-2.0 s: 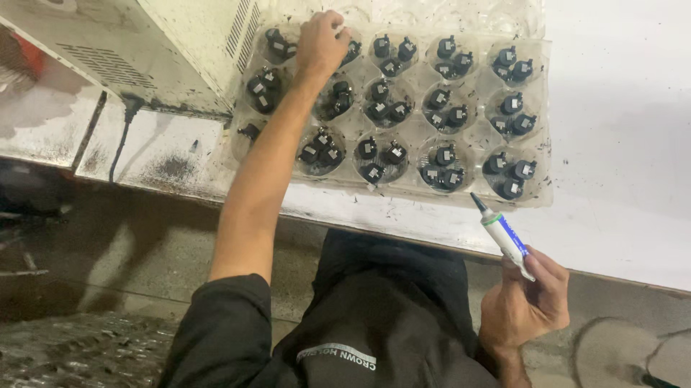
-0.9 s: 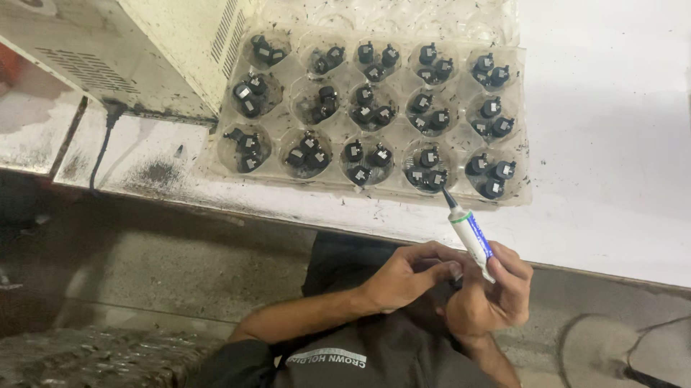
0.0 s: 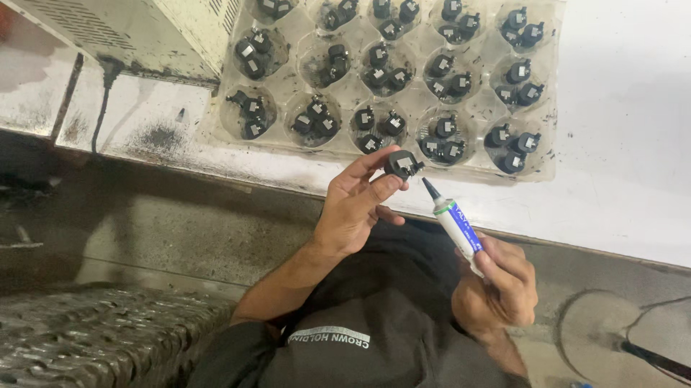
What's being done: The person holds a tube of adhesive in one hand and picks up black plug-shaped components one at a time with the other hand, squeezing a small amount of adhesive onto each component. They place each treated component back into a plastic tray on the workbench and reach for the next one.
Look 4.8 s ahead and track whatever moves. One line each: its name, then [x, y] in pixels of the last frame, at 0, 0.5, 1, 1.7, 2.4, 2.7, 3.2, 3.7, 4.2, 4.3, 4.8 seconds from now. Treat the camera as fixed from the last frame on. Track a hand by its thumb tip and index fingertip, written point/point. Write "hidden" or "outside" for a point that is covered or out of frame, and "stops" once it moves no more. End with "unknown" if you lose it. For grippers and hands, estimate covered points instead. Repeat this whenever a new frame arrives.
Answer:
white and blue adhesive tube: [458, 226] [446, 221] [448, 223] [477, 228] [463, 228] [457, 223] [454, 221] [452, 220] [450, 221] [451, 222] [457, 213]
black plug-shaped component: [403, 165] [403, 167] [403, 168] [401, 178] [403, 183] [406, 185] [408, 186] [407, 184] [404, 183] [403, 183] [364, 115]
left hand: [391, 184]/[395, 150] [394, 186]/[397, 151] [394, 187]/[397, 151] [390, 184]/[396, 169] [394, 192]/[398, 180] [395, 196]/[399, 181] [399, 198]/[401, 181] [397, 195]/[399, 180] [392, 191]/[399, 181] [392, 188]/[399, 182] [366, 122]/[367, 111]
right hand: [463, 250]/[479, 253] [452, 241]/[468, 245] [451, 242]/[468, 247] [480, 244]/[501, 249] [470, 242]/[492, 241] [465, 236]/[485, 239] [464, 238]/[481, 237] [462, 236]/[480, 233] [461, 240]/[477, 234] [461, 240]/[477, 235] [470, 232]/[482, 221]

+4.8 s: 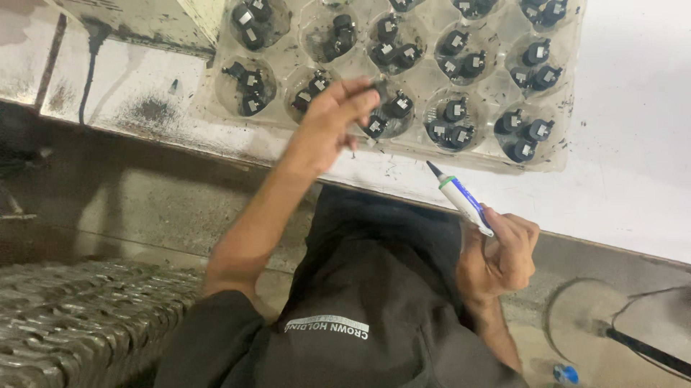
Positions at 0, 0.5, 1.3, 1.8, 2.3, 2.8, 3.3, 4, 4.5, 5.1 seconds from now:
white and blue adhesive tube: [462, 199] [480, 199] [505, 194] [506, 195] [500, 200] [495, 213] [481, 207] [485, 210] [461, 209] [457, 213]
black plug-shaped component: [373, 93] [355, 31] outside stops
black plug-shaped component: hidden hidden hidden outside [383, 46] [478, 255] [476, 247] [430, 156] [424, 151] [420, 152]
right hand: [474, 220]/[488, 209] [493, 220]/[510, 210] [514, 216]/[530, 205] [514, 217]/[533, 208] [509, 225]/[528, 217] [501, 234]/[523, 227] [489, 228]/[513, 221] [492, 229]/[515, 227] [472, 227]/[491, 227] [470, 230]/[487, 231]

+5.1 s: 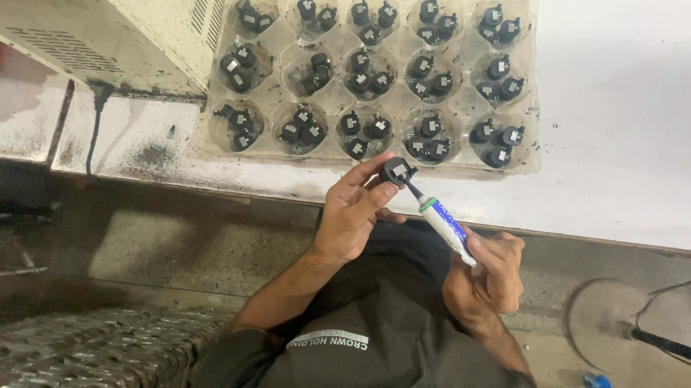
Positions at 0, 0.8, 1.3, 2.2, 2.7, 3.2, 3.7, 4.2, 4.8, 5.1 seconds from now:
white and blue adhesive tube: [444, 224] [452, 225] [449, 221] [442, 215] [474, 210] [489, 207] [513, 201] [521, 188] [476, 202] [477, 204]
black plug-shaped component: [396, 171] [399, 185] [399, 186] [363, 144] [292, 19] [304, 32] hidden hidden [304, 29] [304, 29]
black plug-shaped component: [327, 17] [327, 17] [327, 17] [327, 17] [327, 17] [327, 17] [328, 20] [329, 14] [464, 233] [465, 245]
left hand: [387, 190]/[390, 157] [386, 191]/[386, 186] [388, 194]/[389, 189] [354, 146]/[356, 143] [299, 27]/[290, 9] [293, 31]/[305, 22] [328, 15]/[330, 7] [326, 4]/outside [453, 232]/[461, 217] [452, 250]/[461, 225]
right hand: [460, 239]/[473, 239] [462, 239]/[480, 244] [459, 238]/[477, 240] [456, 231]/[467, 229] [489, 234]/[502, 227] [504, 227]/[513, 225] [525, 226]/[538, 214] [536, 209]/[545, 195] [485, 225]/[497, 225] [489, 227]/[499, 222]

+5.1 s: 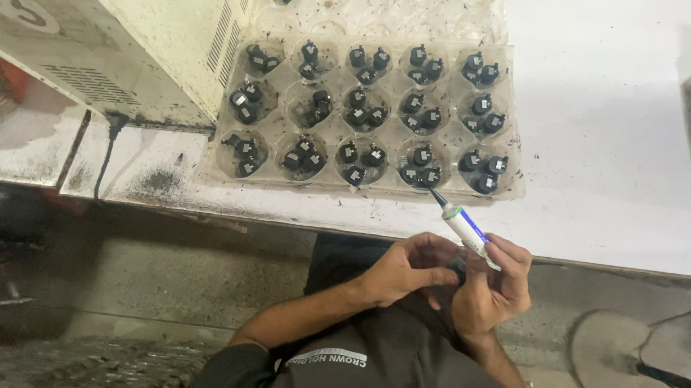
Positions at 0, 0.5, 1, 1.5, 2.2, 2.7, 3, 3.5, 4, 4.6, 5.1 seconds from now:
white and blue adhesive tube: [468, 230] [448, 242] [437, 241] [436, 243] [439, 245] [439, 240] [438, 239] [437, 239] [436, 243] [464, 231] [483, 230]
black plug-shaped component: [458, 269] [394, 192] [393, 192] [392, 194] [399, 207] [397, 206] [395, 206] [396, 205] [391, 206] [348, 132] [308, 58]
left hand: [446, 275]/[454, 250] [382, 207]/[390, 179] [384, 209]/[389, 179] [382, 211]/[386, 181] [385, 212]/[395, 198] [386, 212]/[389, 207] [385, 210]/[389, 206] [386, 210]/[389, 208] [380, 208]/[384, 215] [355, 142]/[350, 129] [320, 64]/[310, 55]
right hand: [480, 252]/[489, 246] [462, 262]/[473, 261] [449, 262]/[458, 259] [447, 263]/[456, 261] [450, 263]/[460, 264] [449, 258]/[458, 258] [447, 259]/[456, 257] [446, 258]/[456, 257] [444, 261]/[453, 259] [472, 249]/[483, 243] [493, 248]/[498, 243]

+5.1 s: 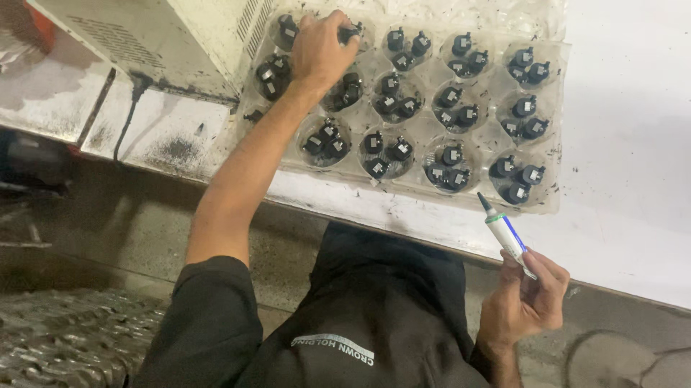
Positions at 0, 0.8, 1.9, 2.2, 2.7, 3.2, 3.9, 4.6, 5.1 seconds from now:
white and blue adhesive tube: [507, 238] [522, 234] [485, 236] [479, 239] [475, 244] [467, 241] [461, 244] [469, 249] [465, 244]
black plug-shaped component: [348, 34] [364, 37] stops
black plug-shaped component: hidden hidden [408, 164] [467, 275] [434, 196] [426, 183] [422, 189] [425, 202] [425, 205]
left hand: [357, 41]/[347, 30] [363, 56]/[354, 56] [398, 158]/[401, 153] [461, 260]/[473, 255] [417, 207]/[429, 183] [408, 196]/[420, 167] [406, 202]/[418, 172] [407, 206]/[418, 199] [408, 207]/[414, 204]
right hand: [515, 259]/[522, 255] [533, 257]/[544, 249] [496, 259]/[510, 254] [480, 260]/[498, 265] [478, 262]/[499, 267] [472, 259]/[491, 262] [473, 263]/[485, 265] [472, 263]/[487, 276] [471, 261]/[485, 270]

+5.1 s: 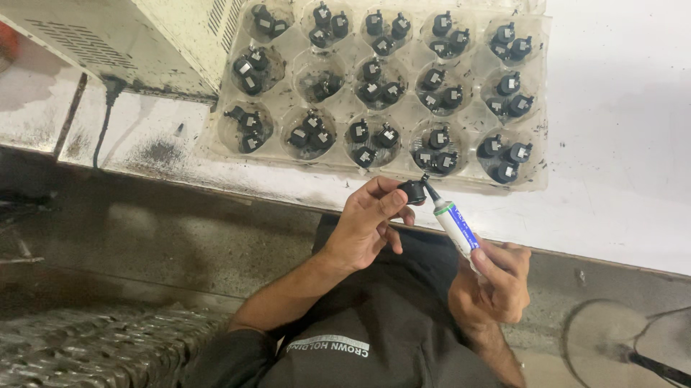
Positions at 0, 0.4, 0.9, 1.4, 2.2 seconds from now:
white and blue adhesive tube: [457, 228] [456, 229] [453, 229] [464, 222] [490, 224]
black plug-shaped component: [412, 192] [412, 191] [407, 188] [372, 157] [314, 70]
left hand: [397, 195]/[404, 191] [396, 195]/[403, 191] [387, 186]/[395, 195] [354, 156]/[360, 156] [319, 76]/[311, 63]
right hand: [464, 245]/[478, 253] [461, 245]/[476, 252] [460, 243]/[474, 248] [470, 239]/[488, 240] [503, 247]/[518, 244]

